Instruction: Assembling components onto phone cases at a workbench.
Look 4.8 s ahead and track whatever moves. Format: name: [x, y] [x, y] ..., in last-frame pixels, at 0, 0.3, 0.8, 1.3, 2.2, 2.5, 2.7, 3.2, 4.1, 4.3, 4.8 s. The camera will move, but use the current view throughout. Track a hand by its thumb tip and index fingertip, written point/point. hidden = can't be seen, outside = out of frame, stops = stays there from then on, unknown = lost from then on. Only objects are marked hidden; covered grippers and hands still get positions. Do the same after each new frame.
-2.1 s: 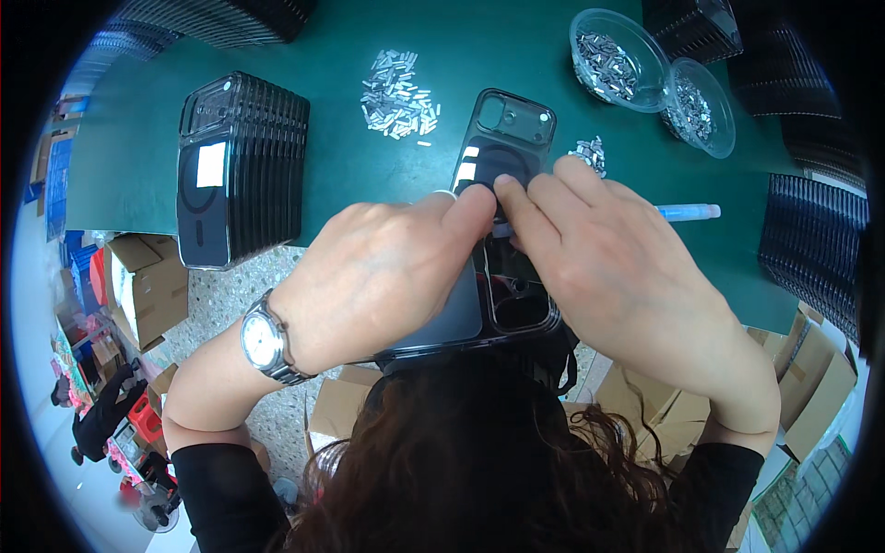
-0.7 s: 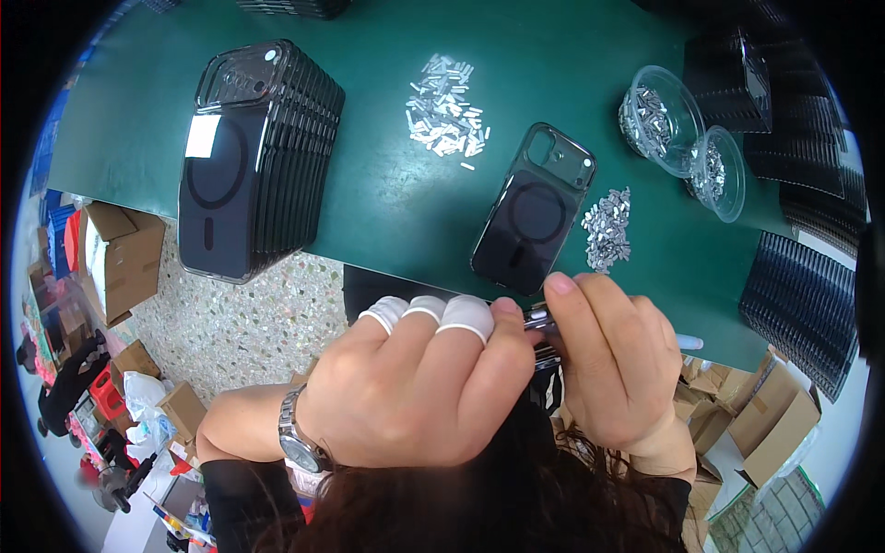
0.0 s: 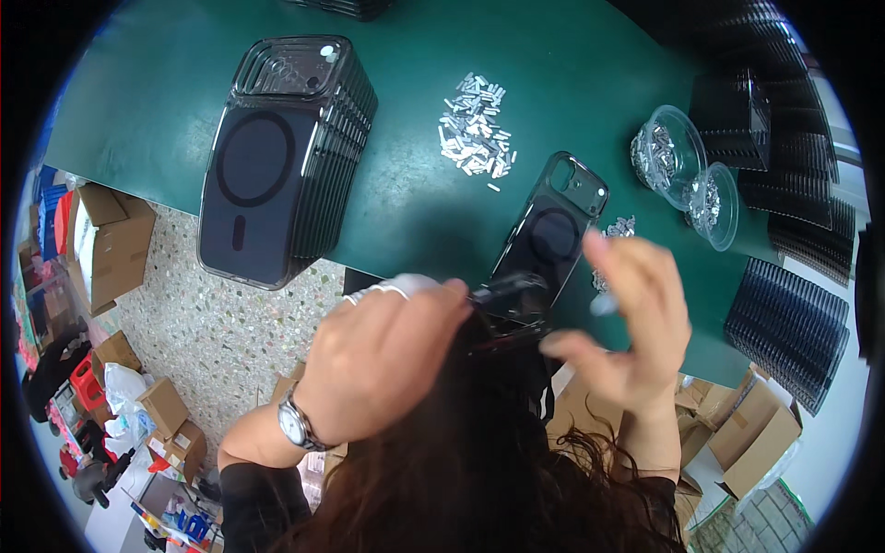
clear phone case with dark back: [470, 321] [432, 340] [432, 323] [484, 333] [552, 347] [563, 350] [593, 342] [627, 295] [256, 117] [254, 122] [263, 148]
light blue pen-like tool: [603, 301] [569, 196] [531, 199] [540, 290] [656, 306] [639, 328] [643, 322] [653, 325] [667, 330] stops
left hand: [449, 311]/[448, 289] [432, 310]/[435, 294] [421, 284]/[417, 271] [478, 281]/[477, 270] [514, 291]/[518, 277] [535, 299]/[536, 286] [546, 285]/[552, 275] [522, 327]/[520, 218] [270, 188]/[174, 105] [253, 183]/[162, 100] [280, 220]/[185, 102]
right hand: [560, 310]/[572, 248] [520, 202]/[510, 184] [501, 208]/[510, 201] [538, 285]/[529, 271] [574, 314]/[574, 292] [561, 321]/[562, 295] [561, 301]/[568, 282] [651, 274]/[687, 254] [622, 263]/[636, 241] stops

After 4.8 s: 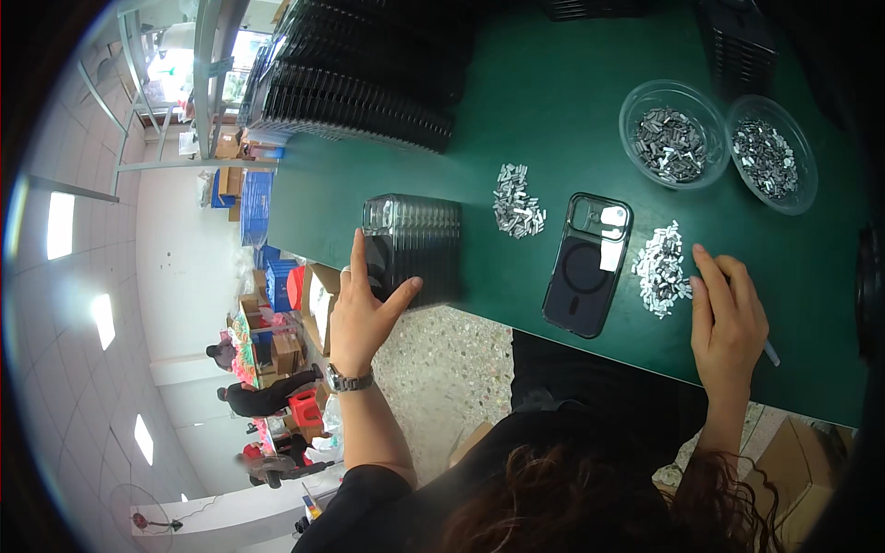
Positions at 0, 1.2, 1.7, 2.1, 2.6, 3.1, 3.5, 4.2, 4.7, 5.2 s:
clear phone case with dark back: [588, 265] [546, 242] [529, 267] [580, 332] [586, 346] [582, 351] [566, 352] [546, 338] [535, 333] [529, 322]
light blue pen-like tool: [770, 353] [693, 335] [698, 320] [709, 338] [665, 324] [637, 318] [612, 307] [575, 273] [588, 210] [575, 203]
left hand: [416, 285]/[353, 232] [529, 252]/[525, 206] [504, 256]/[508, 231] [576, 303]/[584, 293] [594, 311]/[602, 304] [595, 315]/[597, 309] [586, 318]/[583, 310] [551, 309]/[550, 301] [542, 303]/[543, 301] [533, 291]/[537, 288]
right hand: [697, 279]/[696, 250] [677, 321]/[675, 312] [687, 321]/[688, 313] [678, 338]/[688, 337] [643, 326]/[641, 318] [629, 320]/[625, 306] [607, 323]/[602, 287] [572, 279]/[568, 259] [576, 215]/[564, 203] [571, 210]/[571, 200]

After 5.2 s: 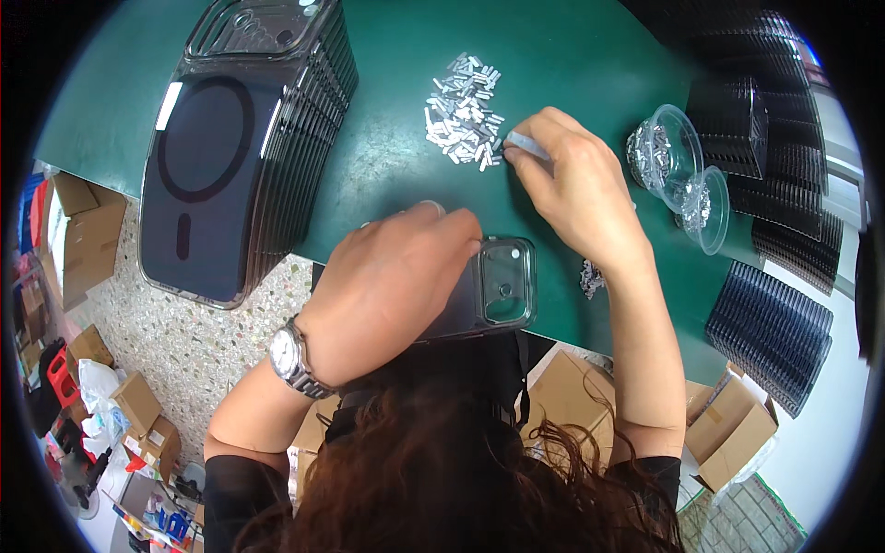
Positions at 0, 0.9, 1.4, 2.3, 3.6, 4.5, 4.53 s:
clear phone case with dark back: [459, 293] [464, 292] [469, 289] [510, 327] [533, 233] [202, 96] [202, 96]
light blue pen-like tool: [531, 147] [492, 227] [617, 269] [659, 316] hidden [684, 284] [711, 293]
left hand: [458, 245]/[457, 240] [453, 234]/[438, 229] [460, 236]/[448, 225] [512, 274]/[527, 257] [517, 321]/[494, 150] [717, 132]/[702, 77] [737, 124]/[710, 86]
right hand: [523, 152]/[522, 139] [497, 237]/[496, 218] [502, 251]/[505, 241] [565, 291]/[562, 242] [660, 252]/[690, 222] [688, 259]/[691, 238] [714, 261]/[710, 243]

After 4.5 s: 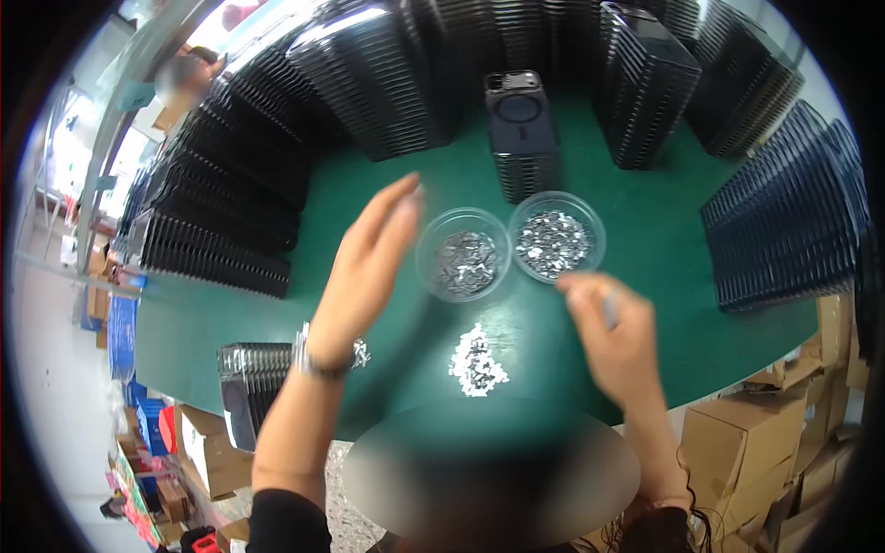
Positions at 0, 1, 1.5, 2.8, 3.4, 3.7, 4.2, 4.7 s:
light blue pen-like tool: [610, 312] [586, 39] [447, 316] [298, 426] [318, 419] [301, 415] [293, 468] [460, 494]
stack of clear phone cases with dark backs: [523, 134] [473, 130] [373, 357] [369, 371] stops
clear phone case with dark back: [520, 113] [480, 95] [380, 351] [366, 373] stops
left hand: [405, 209]/[415, 181] [330, 30]/[466, 53] [314, 339]/[373, 310] [223, 427]/[239, 391] [213, 379]/[253, 361] [222, 376]/[248, 358] [260, 410]/[204, 373] [313, 434]/[226, 376]
right hand: [574, 286]/[563, 272] [531, 70]/[504, 89] [405, 320]/[392, 327] [266, 427]/[273, 377] [280, 399]/[293, 366] [275, 414]/[277, 363] [282, 454]/[262, 407] [432, 495]/[422, 473]

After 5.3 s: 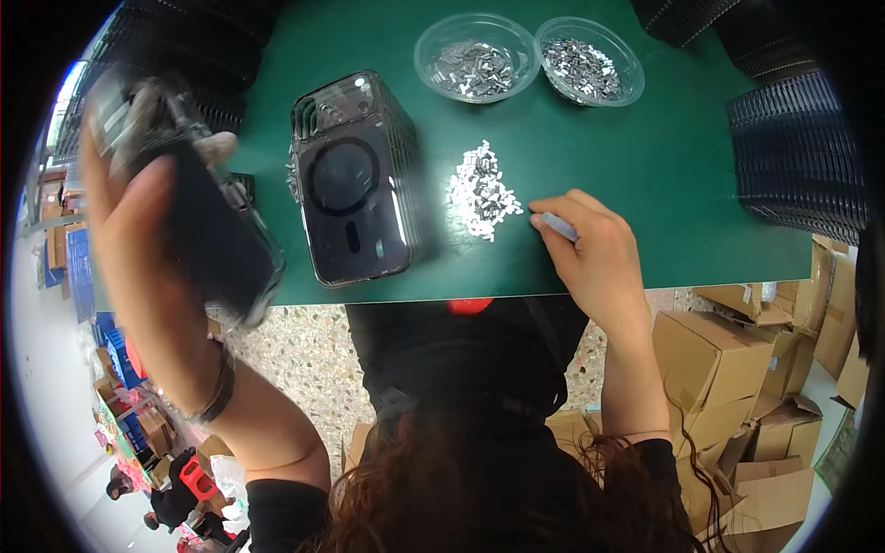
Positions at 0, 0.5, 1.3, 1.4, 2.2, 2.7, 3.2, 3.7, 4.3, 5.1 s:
light blue pen-like tool: [560, 227] [552, 221] [405, 181] [408, 181] [483, 69] [343, 84] [349, 90] [256, 133] [296, 163] [321, 181]
clear phone case with dark back: [187, 200] [243, 238] [355, 262] [358, 263] [335, 251] [339, 315] [348, 298] [323, 281] [319, 276] [324, 270]
left hand: [154, 173]/[148, 98] [190, 223]/[191, 179] [333, 183]/[329, 173] [333, 185]/[329, 175] [292, 201]/[282, 191] [316, 275]/[324, 268] [331, 259]/[338, 250] [296, 248]/[302, 236] [292, 225]/[291, 219] [307, 217]/[291, 213]
right hand: [549, 227]/[543, 213] [547, 218]/[548, 213] [394, 156]/[358, 148] [399, 159]/[369, 145] [356, 179]/[327, 146] [332, 110]/[330, 104] [345, 126]/[342, 120] [253, 163]/[265, 146] [308, 172]/[290, 168] [327, 188]/[321, 167]

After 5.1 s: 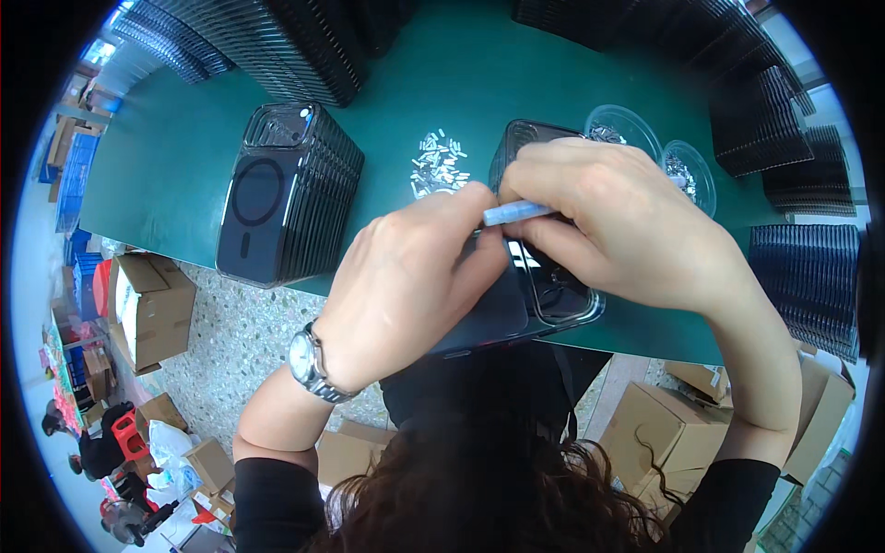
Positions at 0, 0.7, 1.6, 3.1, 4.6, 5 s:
light blue pen-like tool: [523, 212] [647, 212] [670, 235] [683, 234] [698, 229] [514, 93]
clear phone case with dark back: [498, 297] [505, 274] [244, 185] [255, 189] stops
clear phone case with dark back: [542, 141] [542, 141] [542, 141] [467, 280] [501, 294] [454, 311]
left hand: [488, 238]/[469, 226] [497, 256]/[483, 222] [280, 222]/[212, 163] [440, 226]/[437, 218] [478, 234]/[458, 227] [428, 268]/[422, 261]
right hand: [530, 221]/[525, 198] [563, 227]/[571, 181] [665, 244]/[671, 218] [646, 222]/[648, 214] [544, 238]/[528, 204] [476, 119]/[479, 107]

